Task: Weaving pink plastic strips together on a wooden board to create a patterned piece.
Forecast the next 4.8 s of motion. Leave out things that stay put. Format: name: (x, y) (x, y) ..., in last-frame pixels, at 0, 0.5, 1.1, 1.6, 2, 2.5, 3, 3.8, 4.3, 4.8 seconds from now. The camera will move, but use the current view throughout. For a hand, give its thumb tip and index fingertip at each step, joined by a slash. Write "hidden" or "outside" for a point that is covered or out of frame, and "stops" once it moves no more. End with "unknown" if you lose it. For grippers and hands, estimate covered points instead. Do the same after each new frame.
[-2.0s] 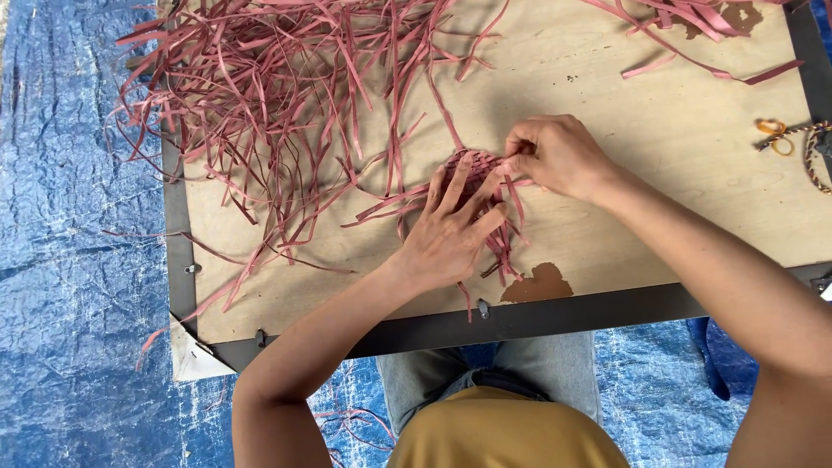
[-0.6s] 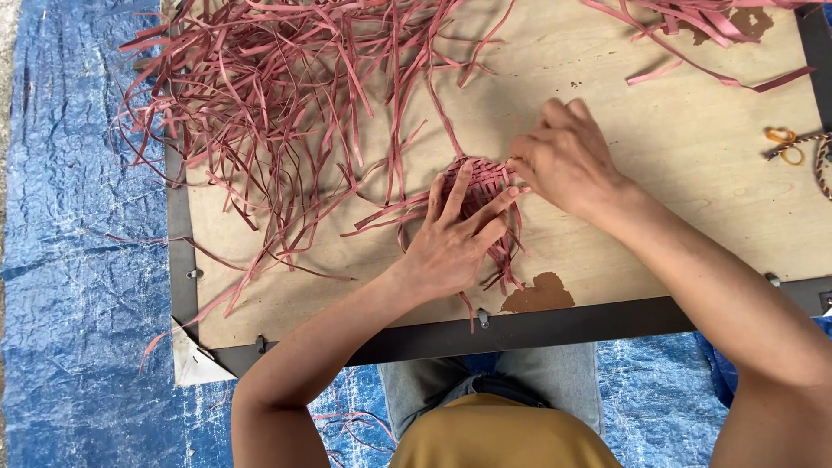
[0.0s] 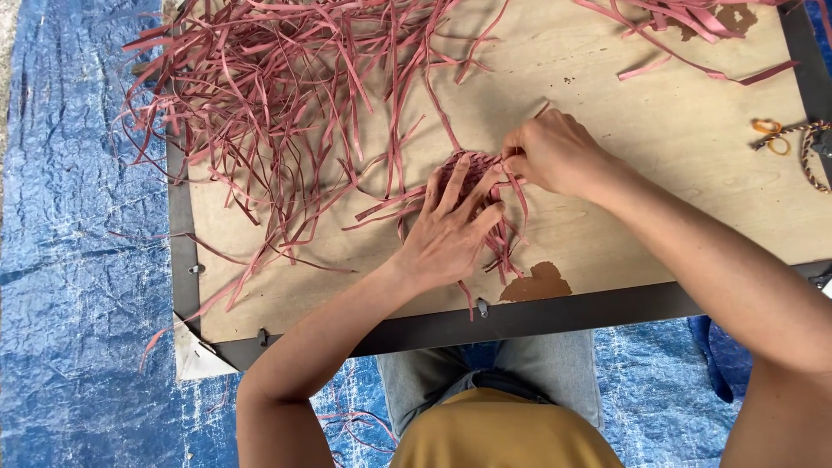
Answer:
right hand: (513, 169)/(514, 172) (520, 171)/(518, 176) (515, 165)/(514, 166) (527, 166)/(502, 164) (511, 179)/(504, 163) (508, 175)/(504, 171) (520, 172)/(501, 156) (512, 162)/(503, 166) (518, 166)/(503, 158) (515, 172)/(510, 170)

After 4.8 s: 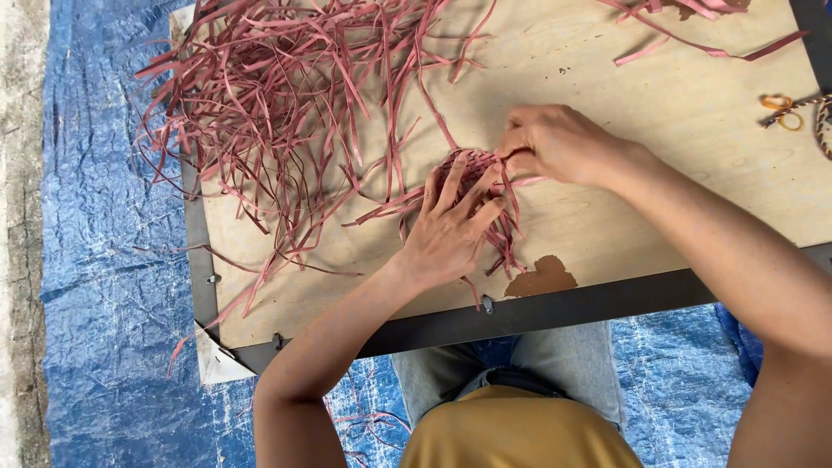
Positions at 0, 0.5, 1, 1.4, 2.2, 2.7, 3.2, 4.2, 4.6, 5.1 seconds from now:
left hand: (478, 223)/(499, 205) (478, 227)/(500, 207) (479, 226)/(501, 205) (478, 227)/(500, 206) (481, 224)/(498, 204) (484, 221)/(500, 201) (484, 238)/(435, 167) (444, 209)/(437, 192) (435, 198)/(436, 197) (423, 193)/(432, 198)
right hand: (514, 169)/(508, 167) (520, 184)/(521, 179) (512, 171)/(511, 171) (520, 168)/(520, 173) (511, 174)/(512, 171) (503, 174)/(506, 170) (506, 178)/(508, 165) (506, 183)/(504, 166) (509, 181)/(508, 176) (502, 178)/(513, 180)

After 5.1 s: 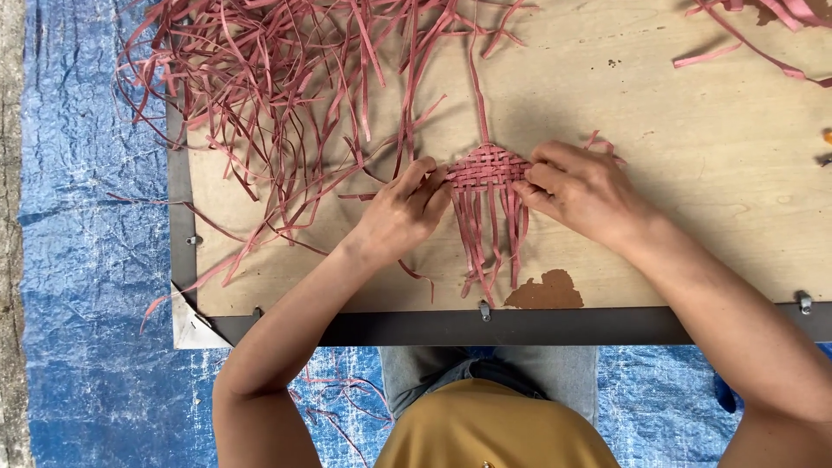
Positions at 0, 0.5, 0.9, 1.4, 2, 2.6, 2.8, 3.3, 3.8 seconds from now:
left hand: (433, 183)/(442, 189) (444, 182)/(446, 185) (447, 186)/(468, 187) (444, 183)/(468, 173) (453, 180)/(463, 181) (452, 204)/(446, 198) (453, 211)/(444, 203) (455, 215)/(451, 203) (453, 210)/(452, 206)
right hand: (524, 179)/(536, 183) (522, 175)/(525, 172) (534, 182)/(529, 174) (524, 180)/(521, 169) (524, 182)/(515, 164) (527, 189)/(521, 181) (530, 193)/(519, 184) (526, 211)/(516, 191) (534, 220)/(522, 197)

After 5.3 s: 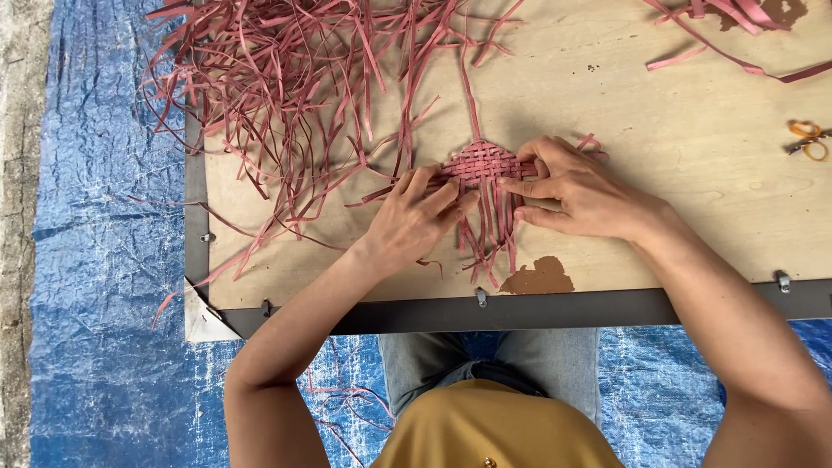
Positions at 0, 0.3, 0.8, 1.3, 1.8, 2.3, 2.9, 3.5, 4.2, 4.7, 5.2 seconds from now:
left hand: (454, 200)/(473, 195) (461, 214)/(466, 187) (469, 237)/(462, 209) (464, 238)/(466, 210) (458, 232)/(466, 206) (446, 194)/(438, 181) (446, 178)/(446, 169) (449, 185)/(442, 160) (450, 195)/(448, 176) (448, 194)/(445, 189) (443, 194)/(436, 193)
right hand: (521, 217)/(510, 194) (517, 217)/(509, 192) (514, 214)/(509, 187) (517, 207)/(516, 168) (524, 169)/(518, 159) (530, 168)/(523, 166) (527, 168)/(524, 167) (528, 168)/(517, 153) (531, 178)/(515, 156) (537, 182)/(522, 161) (525, 175)/(512, 167)

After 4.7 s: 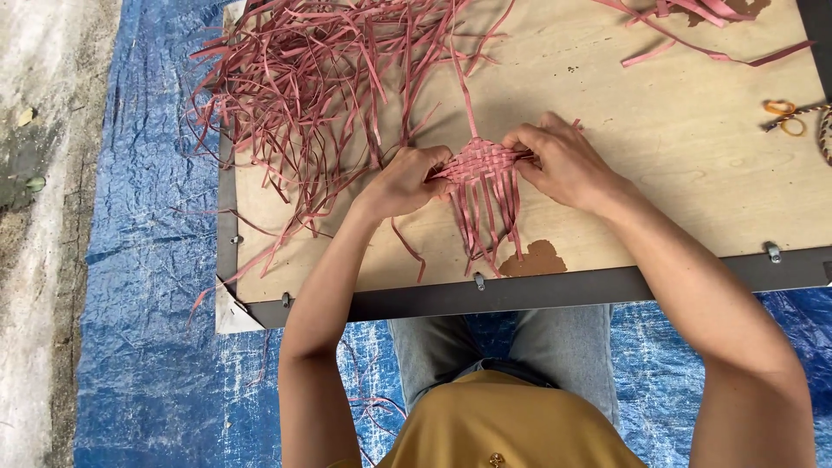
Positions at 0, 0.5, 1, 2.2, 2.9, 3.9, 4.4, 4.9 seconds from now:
left hand: (446, 184)/(443, 179) (442, 185)/(436, 183) (442, 188)/(438, 184) (452, 195)/(443, 165) (440, 179)/(436, 184) (437, 164)/(444, 170) (440, 176)/(450, 164) (445, 178)/(457, 157)
right hand: (526, 167)/(511, 150) (515, 161)/(502, 155) (511, 158)/(504, 156) (512, 174)/(509, 165) (502, 167)/(505, 170) (518, 166)/(513, 166) (515, 171)/(502, 157) (515, 170)/(504, 163)

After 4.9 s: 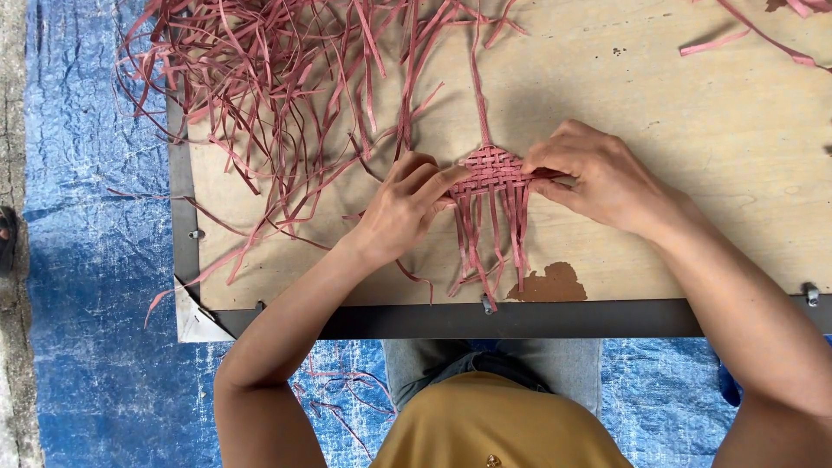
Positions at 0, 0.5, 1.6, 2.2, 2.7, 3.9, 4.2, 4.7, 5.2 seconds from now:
left hand: (457, 195)/(474, 170) (459, 197)/(468, 203) (496, 219)/(518, 194) (491, 219)/(543, 206) (492, 223)/(537, 206) (491, 231)/(528, 207) stops
right hand: (539, 184)/(528, 175) (536, 182)/(538, 183) (539, 179)/(542, 178) (558, 161)/(555, 161) (555, 145)/(564, 155) (553, 162)/(558, 168) (547, 169)/(538, 169) (547, 169)/(543, 170) (536, 161)/(535, 174)

